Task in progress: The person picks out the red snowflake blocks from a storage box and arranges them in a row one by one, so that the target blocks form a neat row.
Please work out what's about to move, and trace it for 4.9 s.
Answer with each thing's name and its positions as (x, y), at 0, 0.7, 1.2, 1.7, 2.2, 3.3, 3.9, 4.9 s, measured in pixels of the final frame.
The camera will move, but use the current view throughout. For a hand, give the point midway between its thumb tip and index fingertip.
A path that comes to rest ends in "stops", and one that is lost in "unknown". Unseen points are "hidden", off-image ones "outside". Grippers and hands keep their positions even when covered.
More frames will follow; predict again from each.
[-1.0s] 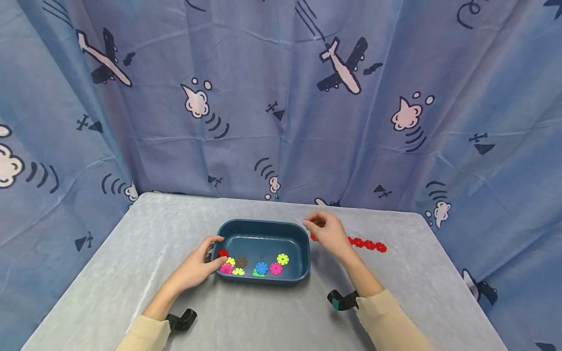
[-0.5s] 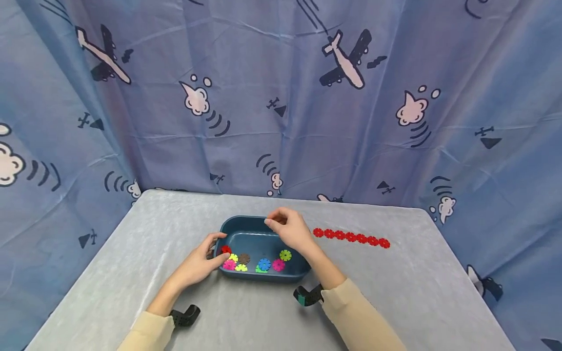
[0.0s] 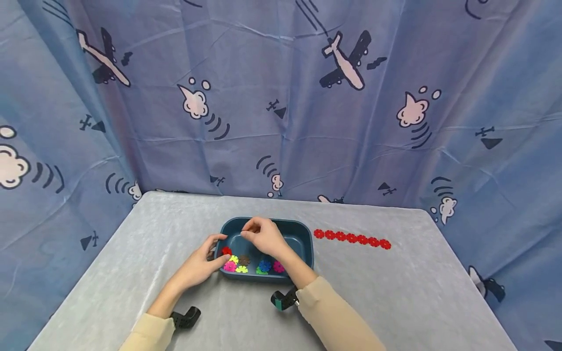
red snowflake block: (226, 252) (226, 252) (229, 253) (233, 249) (244, 245) (303, 233) (341, 234) (396, 245)
right hand: (252, 233) (239, 250) (241, 252) (245, 246) (256, 243) (314, 232) (352, 234) (407, 242)

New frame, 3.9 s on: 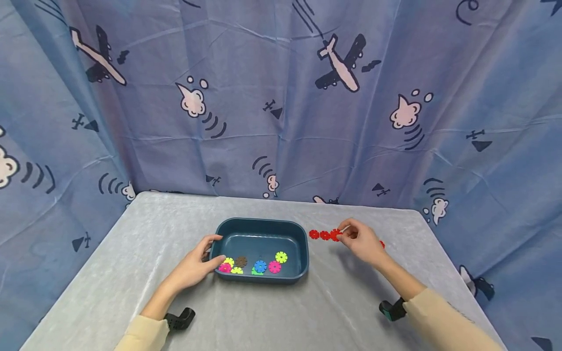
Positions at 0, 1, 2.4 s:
red snowflake block: (336, 234) (390, 244) (390, 245)
right hand: (347, 234) (401, 242) (404, 243)

